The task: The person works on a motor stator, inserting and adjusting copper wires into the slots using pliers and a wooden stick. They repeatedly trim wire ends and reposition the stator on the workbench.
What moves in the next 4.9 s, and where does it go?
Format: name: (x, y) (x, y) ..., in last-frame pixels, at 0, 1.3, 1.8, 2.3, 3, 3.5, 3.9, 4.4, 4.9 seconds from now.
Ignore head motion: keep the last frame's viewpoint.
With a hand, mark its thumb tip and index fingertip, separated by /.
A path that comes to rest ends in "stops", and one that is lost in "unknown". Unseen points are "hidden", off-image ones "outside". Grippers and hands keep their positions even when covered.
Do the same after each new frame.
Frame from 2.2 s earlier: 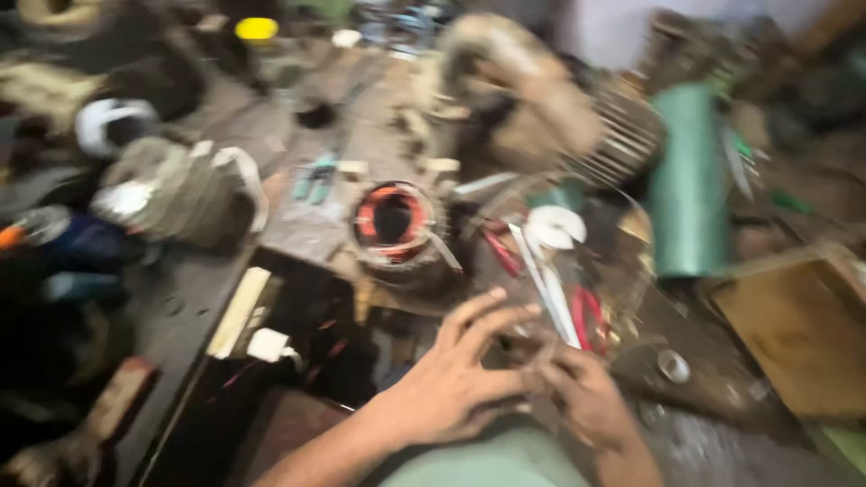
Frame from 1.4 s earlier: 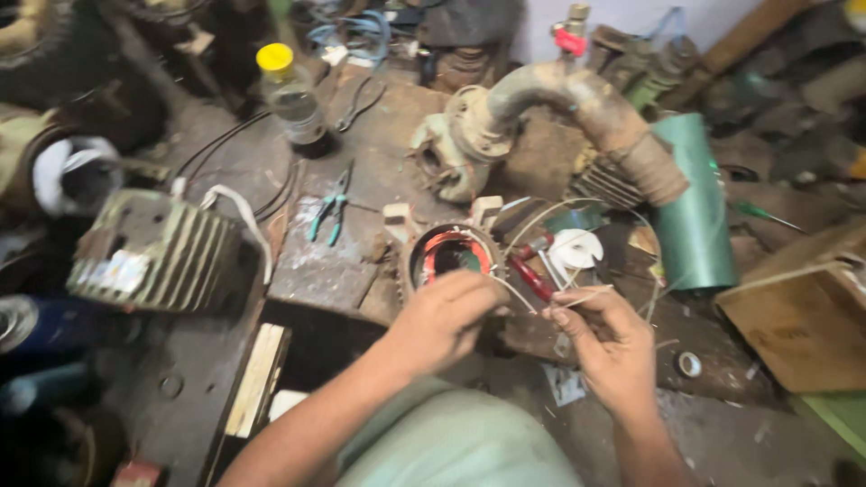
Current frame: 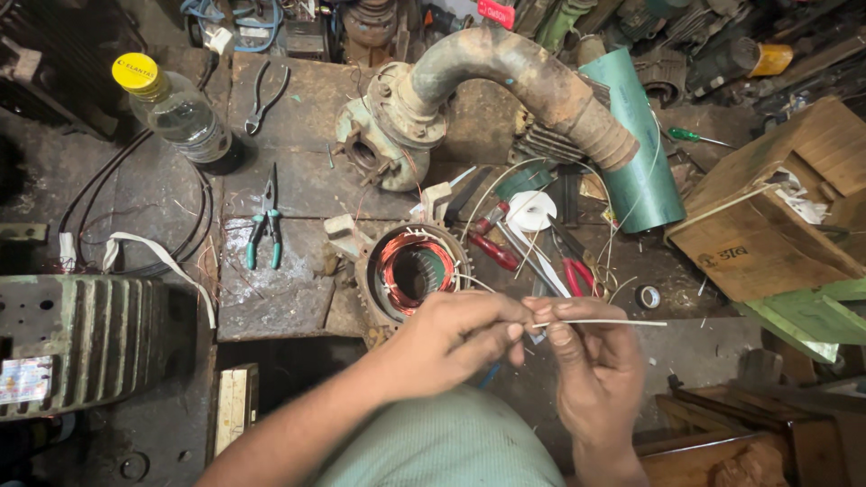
thin white insulating sleeve: (602, 322) (598, 320) (581, 329) (563, 314) (532, 311) (511, 309) (514, 300) (499, 292) (460, 336)
left hand: (510, 332)/(522, 326) (509, 342)/(500, 321) (513, 347)/(499, 324) (485, 329)/(480, 324) (466, 318)/(462, 296) (460, 312)/(450, 302) (461, 310)/(457, 291) (447, 301)/(439, 288) (424, 346)/(442, 318)
right hand: (556, 327)/(564, 315) (553, 328)/(560, 313) (539, 335)/(542, 319) (523, 330)/(531, 320) (471, 303)/(476, 297) (489, 311)/(493, 307) (482, 303)/(481, 295) (460, 295)/(463, 297) (469, 367)/(479, 354)

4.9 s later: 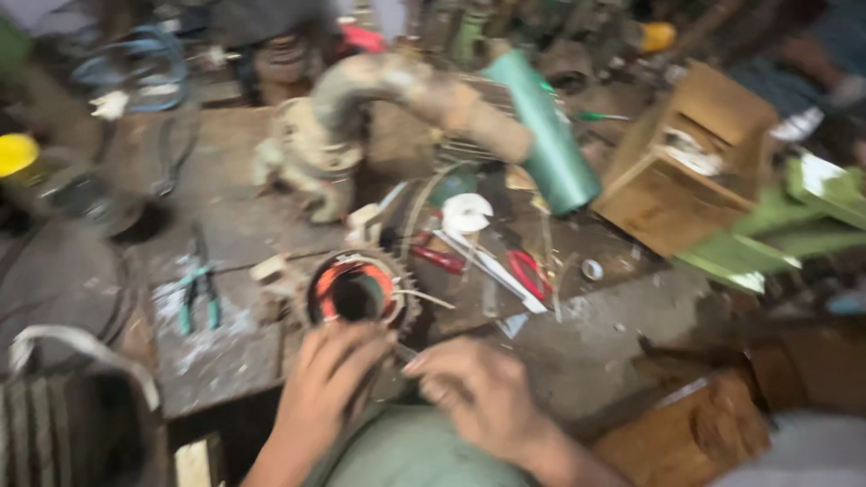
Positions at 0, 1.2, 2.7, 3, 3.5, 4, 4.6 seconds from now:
long cream sleeve tubing: (629, 175) (629, 175) (658, 153) (656, 155) (652, 158) (639, 180) (617, 191)
brass-handled scissors: hidden (540, 255) (570, 319) (573, 316) (577, 325) (586, 270) (556, 291)
left hand: (375, 370)/(384, 339) (443, 420)/(421, 420) (644, 178)/(653, 142) (698, 132)/(687, 136) (706, 95)/(705, 93) (571, 205)/(560, 196) (551, 239)/(538, 234)
right hand: (419, 381)/(423, 365) (542, 287)/(542, 280) (569, 337)/(568, 334) (576, 341)/(578, 340) (578, 352)/(576, 342) (590, 300)/(569, 302) (549, 318)/(552, 319)

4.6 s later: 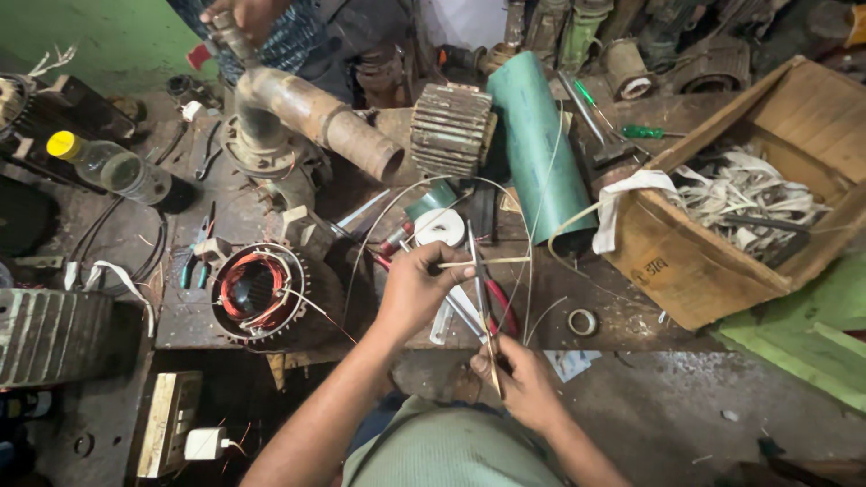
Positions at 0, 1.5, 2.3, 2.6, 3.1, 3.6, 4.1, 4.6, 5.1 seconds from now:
short cream sleeve piece: hidden (368, 326) (231, 314) (231, 305) hidden hidden hidden hidden hidden
brass-handled scissors: (487, 331) hidden hidden (488, 286) stops
left hand: (472, 271)/(464, 263) (81, 305)/(109, 285) (194, 331)/(209, 312) (207, 315)/(197, 286) (226, 324)/(217, 297) (219, 314)/(210, 310) (225, 326)/(201, 322) (320, 354)/(313, 355) (228, 318)/(211, 287)
right hand: (474, 360)/(486, 363) (363, 338)/(350, 323) (218, 322)/(222, 306) (222, 316)/(213, 301) (214, 321)/(225, 306) (442, 278)/(446, 272) (303, 212)/(317, 201) (370, 197)/(370, 153) (559, 230)/(570, 220)

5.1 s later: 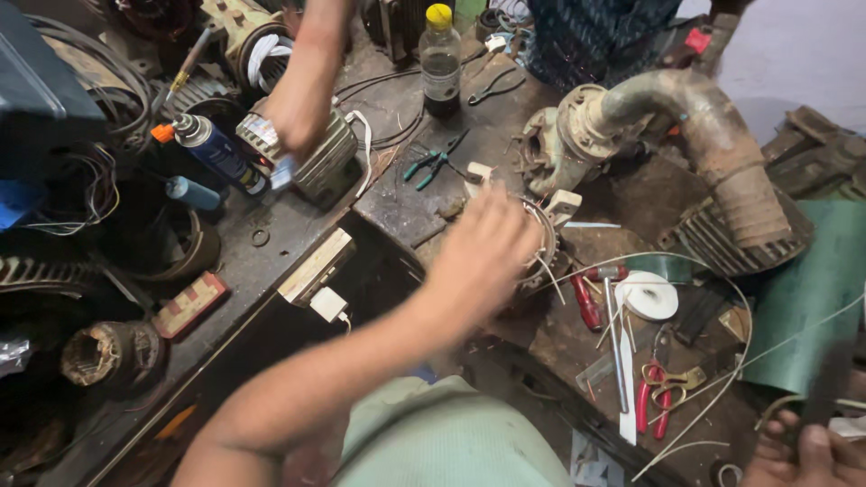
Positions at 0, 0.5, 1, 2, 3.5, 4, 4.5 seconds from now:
dark flat scraping blade: (825, 376) (437, 291) (443, 283) (454, 270) (423, 306) stops
left hand: (505, 251)/(515, 218) (406, 319)/(406, 315) (396, 320)/(401, 311) (397, 337)/(412, 304) (394, 324)/(399, 308) (420, 330)/(421, 328) (397, 329)/(407, 302)
right hand: (807, 394)/(825, 394) (458, 318)/(464, 303) (449, 313)/(452, 304) (457, 315)/(460, 308) (437, 318)/(441, 305) stops

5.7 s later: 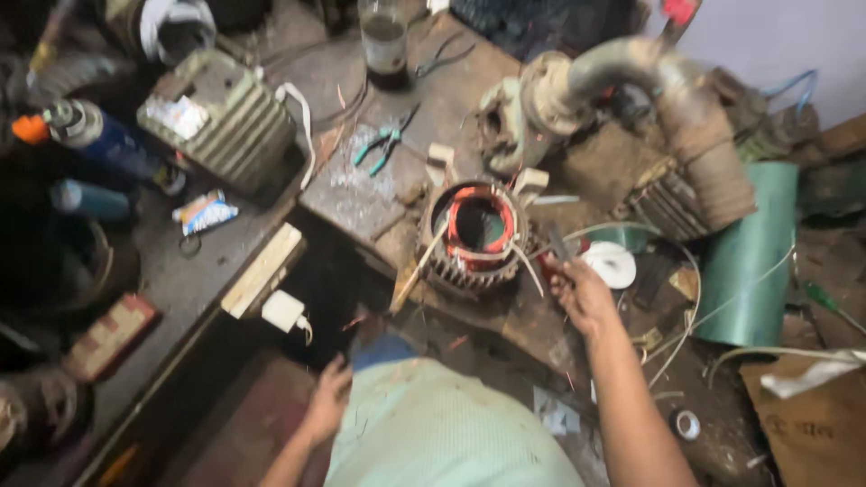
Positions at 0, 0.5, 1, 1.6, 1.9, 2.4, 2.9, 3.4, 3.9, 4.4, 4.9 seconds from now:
dark flat scraping blade: (558, 248) (549, 251) (551, 254) (560, 267) (561, 266) (559, 264) (547, 260) (542, 263) (529, 320) (400, 310) (462, 283)
left hand: (374, 365)/(374, 331) (337, 308)/(335, 306) (297, 141)/(325, 125) (277, 265)/(280, 258) (218, 236)/(195, 221) (266, 270)/(273, 264) (373, 349)/(376, 342) (387, 379)/(384, 365) (394, 323)/(408, 314) (406, 371)/(411, 335) (370, 289)/(393, 290)
right hand: (557, 249)/(552, 244) (550, 259)/(543, 249) (548, 259)/(552, 244) (549, 251)/(548, 245) (548, 258)/(548, 250) (544, 258)/(546, 248) (545, 257)/(545, 246) (541, 258)/(539, 246) (533, 343)/(542, 319) (443, 330)/(430, 304) (479, 304)/(477, 286)

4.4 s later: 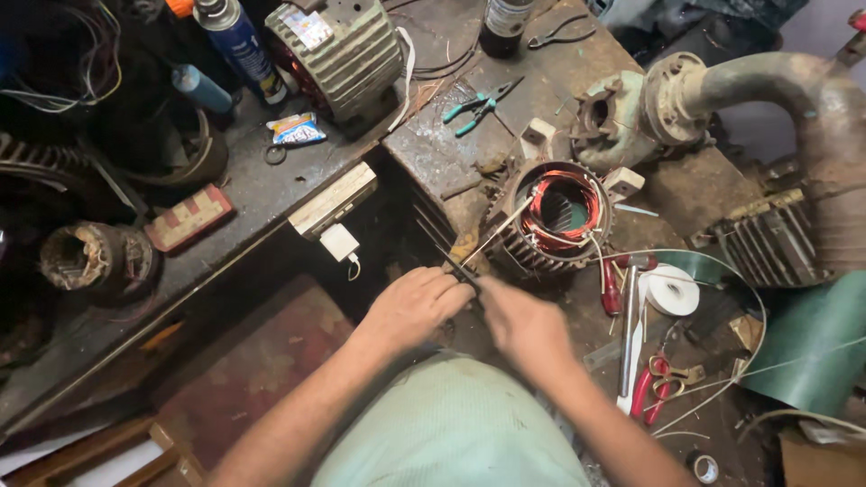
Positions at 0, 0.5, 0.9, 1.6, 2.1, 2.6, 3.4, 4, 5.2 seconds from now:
dark flat scraping blade: (459, 269) (529, 259) (473, 258) (462, 278) (493, 237) (491, 235) (484, 249) (476, 258) (456, 266)
left hand: (451, 327)/(466, 294) (438, 240)/(457, 249) (436, 293)/(450, 268) (449, 293)/(449, 285) (431, 292)/(442, 264) (435, 291)/(448, 265) (433, 303)/(442, 266) (440, 286)/(445, 269) (448, 279)/(448, 271)
right hand: (495, 300)/(490, 271) (541, 284)/(543, 266) (501, 283)/(498, 260) (478, 293)/(481, 284) (490, 278)/(494, 259) (487, 275)/(493, 263) (483, 267)/(490, 261) (476, 275)/(482, 268) (464, 280)/(470, 269)

